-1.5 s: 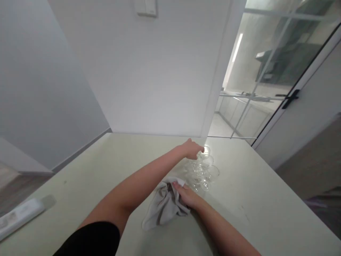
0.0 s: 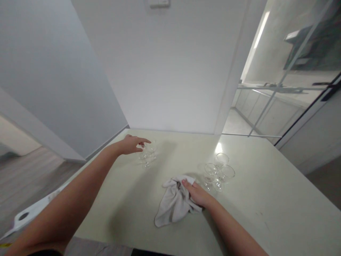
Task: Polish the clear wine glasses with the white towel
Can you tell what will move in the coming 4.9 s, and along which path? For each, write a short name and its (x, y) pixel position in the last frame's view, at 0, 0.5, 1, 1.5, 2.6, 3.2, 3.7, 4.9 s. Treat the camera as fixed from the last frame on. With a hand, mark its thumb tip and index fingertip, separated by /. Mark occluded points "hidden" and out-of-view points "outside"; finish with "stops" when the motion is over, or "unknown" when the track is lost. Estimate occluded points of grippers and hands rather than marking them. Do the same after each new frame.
white towel: (176, 201) (174, 200) (175, 205) stops
bunch of clear wine glasses: (219, 174) (219, 174) (219, 176) (175, 167) (134, 175) (128, 170) stops
left hand: (141, 150)/(149, 144) (188, 160)/(197, 156) (217, 167)/(220, 170) (167, 163)/(170, 163) (132, 168)/(136, 168) (128, 166)/(135, 154) (118, 169)/(123, 172) (119, 170)/(124, 174)

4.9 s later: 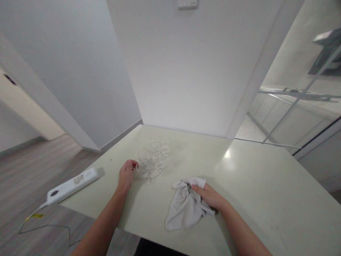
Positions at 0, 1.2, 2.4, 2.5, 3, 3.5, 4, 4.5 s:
white towel: (186, 203) (186, 203) (198, 177) (193, 177) (195, 181) (204, 178) stops
clear wine glass: (140, 169) (143, 174) (188, 180) (188, 181) (189, 181) (195, 180) (192, 176) (197, 175)
left hand: (134, 162)/(138, 166) (150, 178)/(147, 173) (193, 189)/(191, 179) (193, 188)/(190, 182) (191, 191)/(192, 179) (193, 183)/(192, 179) (191, 177)/(188, 174) (189, 174)/(188, 169)
right hand: (193, 185)/(188, 184) (193, 186)/(187, 184) (204, 201)/(193, 178) (206, 197)/(192, 177) (194, 187)/(195, 173) (213, 169)/(206, 170) (201, 177)/(203, 170) (215, 172)/(204, 170)

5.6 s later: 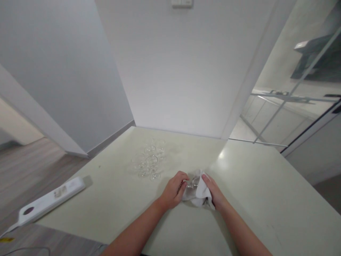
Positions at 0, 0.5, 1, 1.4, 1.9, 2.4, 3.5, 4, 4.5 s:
white towel: (200, 191) (197, 185) (196, 185) (209, 179) (201, 189) (204, 194) (198, 196) (195, 194) (202, 184)
clear wine glass: (193, 184) (188, 181) (190, 179) (195, 179) (194, 188) (194, 192) (189, 192) (194, 182) (193, 189)
left hand: (186, 185)/(190, 182) (186, 178)/(186, 176) (185, 176)/(185, 175) (182, 171)/(180, 175) (184, 173)/(183, 178) (185, 177)/(186, 180) (183, 174)/(183, 177) (178, 177)/(178, 180) (179, 171)/(181, 179)
right hand: (202, 175)/(198, 177) (194, 187)/(195, 175) (197, 184)/(200, 172) (221, 171)/(205, 167) (196, 184)/(193, 176) (194, 190)/(194, 188) (192, 196)/(187, 186) (199, 183)/(195, 183) (197, 187)/(195, 178)

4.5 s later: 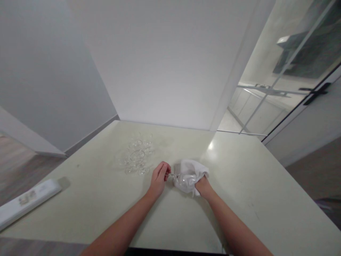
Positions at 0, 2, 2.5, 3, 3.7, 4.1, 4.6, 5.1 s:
white towel: (192, 175) hidden hidden (196, 177) (198, 177) (199, 178) (188, 193) (188, 193)
clear wine glass: (183, 181) (190, 170) (189, 173) (186, 174) (188, 165) (199, 166) (183, 179) (182, 179)
left hand: (168, 164)/(170, 172) (177, 173)/(175, 175) (178, 175)/(177, 173) (180, 182)/(182, 182) (182, 175)/(182, 172) (180, 176)/(178, 170) (179, 182)/(180, 164) (179, 183)/(181, 166)

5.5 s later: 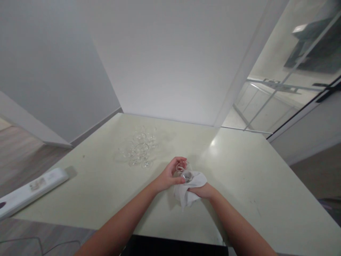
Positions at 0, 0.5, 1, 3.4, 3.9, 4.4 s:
white towel: (190, 188) (191, 188) (206, 164) (215, 168) (210, 171) hidden
clear wine glass: (185, 173) (187, 175) (178, 157) (209, 152) (199, 160) hidden
left hand: (185, 182)/(185, 161) (186, 187)/(188, 165) (177, 163)/(170, 151) (188, 178)/(192, 166) (187, 178)/(188, 162) (190, 183)/(192, 174)
right hand: (182, 189)/(180, 187) (181, 190)/(177, 180) (199, 165)/(199, 158) (222, 155)/(208, 156) (214, 158)/(204, 158) unknown

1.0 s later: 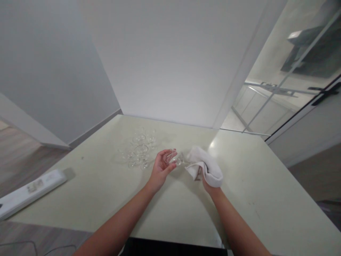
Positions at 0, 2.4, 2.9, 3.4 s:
white towel: (205, 166) (214, 169) (209, 173) hidden
clear wine glass: (177, 159) (208, 153) (198, 161) hidden
left hand: (176, 164)/(170, 152) (188, 180)/(191, 167) (187, 179)/(187, 163) (189, 184)/(191, 176)
right hand: (199, 167)/(198, 159) (221, 156)/(207, 158) (213, 160)/(203, 159) unknown

